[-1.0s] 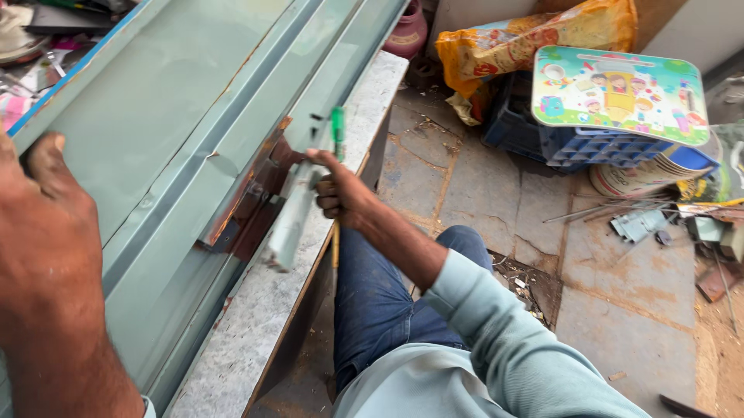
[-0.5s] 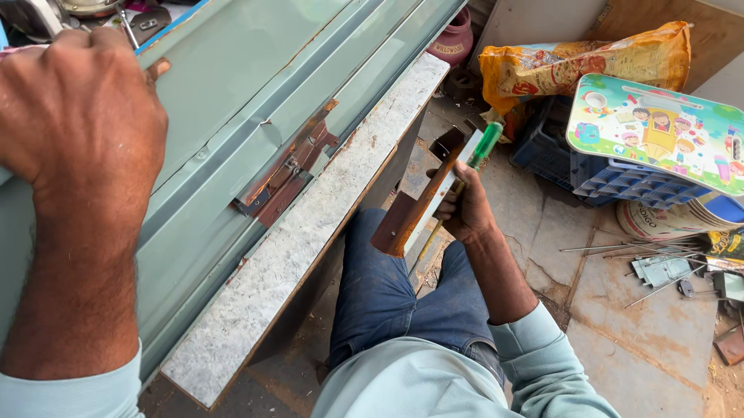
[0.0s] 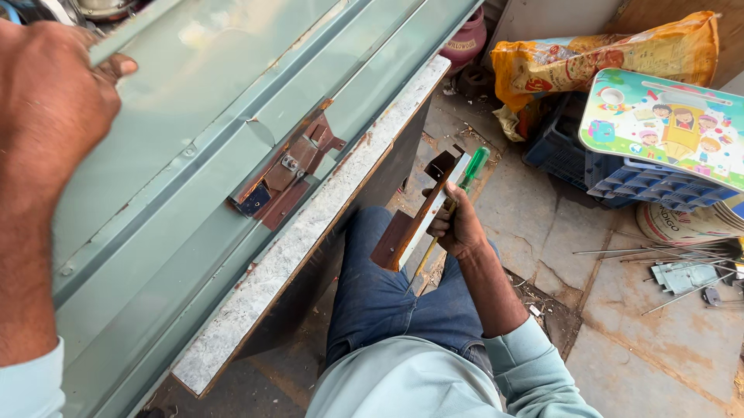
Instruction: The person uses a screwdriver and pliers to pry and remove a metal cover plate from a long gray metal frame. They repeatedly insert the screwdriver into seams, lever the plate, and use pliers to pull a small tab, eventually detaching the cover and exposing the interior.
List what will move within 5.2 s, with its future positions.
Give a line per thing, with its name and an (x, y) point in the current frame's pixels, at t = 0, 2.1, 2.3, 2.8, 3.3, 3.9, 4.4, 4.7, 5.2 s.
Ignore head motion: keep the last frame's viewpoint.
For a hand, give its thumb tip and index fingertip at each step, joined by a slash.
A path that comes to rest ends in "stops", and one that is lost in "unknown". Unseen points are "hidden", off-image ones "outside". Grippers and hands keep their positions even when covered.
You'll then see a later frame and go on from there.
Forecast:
gray metal cover plate: (421, 211) (533, 396) (733, 371) hidden hidden hidden hidden hidden hidden
green-handled screwdriver with yellow shaft: (453, 203) (567, 373) outside (587, 266) (395, 287) (516, 257) (526, 276) (499, 271) (483, 268)
long gray metal door frame with lock: (250, 139) hidden (338, 98) (355, 96) (252, 181) (252, 181) (252, 181) (263, 176) (254, 171)
right hand: (452, 184)/(426, 195) (542, 372)/(569, 376) (723, 353)/outside (571, 265)/(568, 277) (396, 293)/(383, 284) (503, 264)/(490, 256) (506, 278)/(496, 278) (489, 267)/(481, 265) (471, 267)/(472, 255)

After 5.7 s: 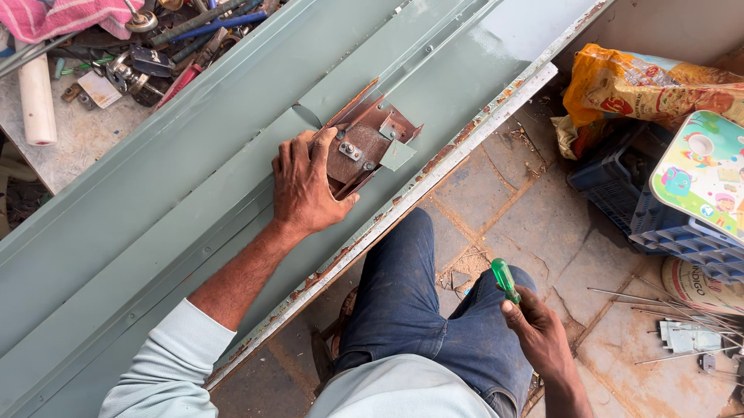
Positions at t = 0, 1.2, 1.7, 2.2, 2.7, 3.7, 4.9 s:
green-handled screwdriver with yellow shaft: (517, 308) (419, 204) (431, 204) (455, 231) (469, 223) (264, 57) (221, 62)
long gray metal door frame with lock: (325, 151) (335, 121) (341, 137) (346, 177) (347, 178) (327, 168) (327, 168)
red-handled pliers: (192, 72) (192, 72) (192, 72) (192, 72) (167, 69) (15, 106) (438, 260)
left hand: (354, 196)/(332, 124) (206, 81)/(197, 78) (213, 63)/(203, 65) (250, 92)/(234, 86) (207, 97)/(186, 85) (101, 148)/(124, 157) (446, 270)/(459, 273)
right hand: (503, 304)/(503, 291) (409, 199)/(408, 172) (400, 210)/(414, 187) (418, 233)/(430, 209) (430, 227)/(436, 206) (245, 89)/(209, 63) (515, 326)/(509, 296)

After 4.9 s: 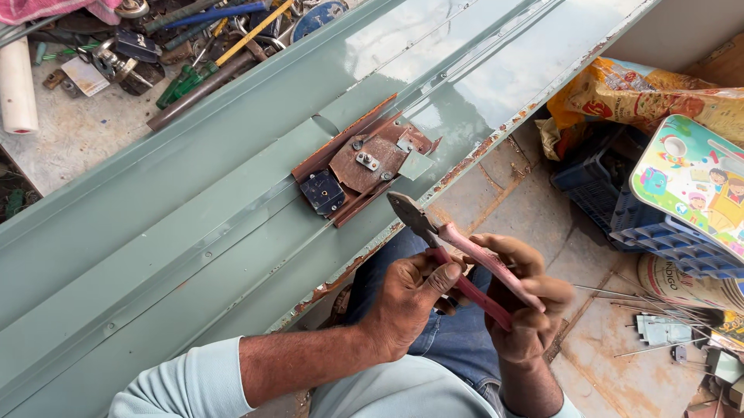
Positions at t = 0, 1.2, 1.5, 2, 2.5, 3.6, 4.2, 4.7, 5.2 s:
red-handled pliers: (459, 255) (395, 112) (398, 109) (386, 120) (387, 123) (387, 132) (356, 99) (390, 108) (383, 107)
left hand: (456, 266)/(466, 269) (395, 126)/(396, 107) (393, 128)/(397, 109) (390, 133)/(397, 113) (392, 132)/(401, 111) (402, 172)/(397, 122) (386, 160)/(387, 128) (398, 147)/(399, 139) (401, 159)/(394, 140)
right hand: (530, 320)/(522, 290) (417, 106)/(401, 88) (407, 100)/(403, 78) (380, 111)/(394, 102) (384, 109)/(412, 85) (390, 134)/(398, 60) (399, 112)/(355, 77) (368, 119)/(396, 59) (352, 76)/(455, 64)

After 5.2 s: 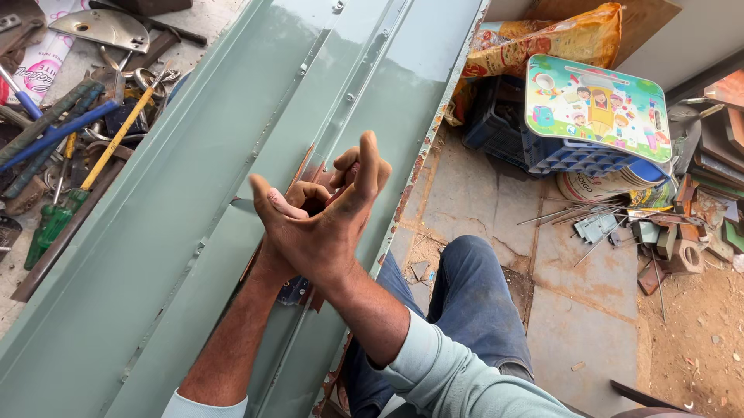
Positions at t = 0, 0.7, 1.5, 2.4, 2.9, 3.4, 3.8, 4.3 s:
red-handled pliers: (314, 197) (340, 197) (339, 206) (321, 208) (320, 208) (311, 206) stops
left hand: (342, 221)/(328, 203) (336, 216)/(337, 195) (320, 212)/(324, 183) (315, 202)/(296, 203) (310, 201)/(295, 201) (308, 198)/(294, 195) (298, 202)/(322, 191) (314, 232)/(321, 195)
right hand: (266, 171)/(367, 136) (337, 190)/(330, 120) (359, 183)/(361, 136) (358, 222)/(335, 171) (340, 217)/(325, 176) (321, 207)/(306, 138) (332, 200)/(297, 168) (342, 203)/(286, 188)

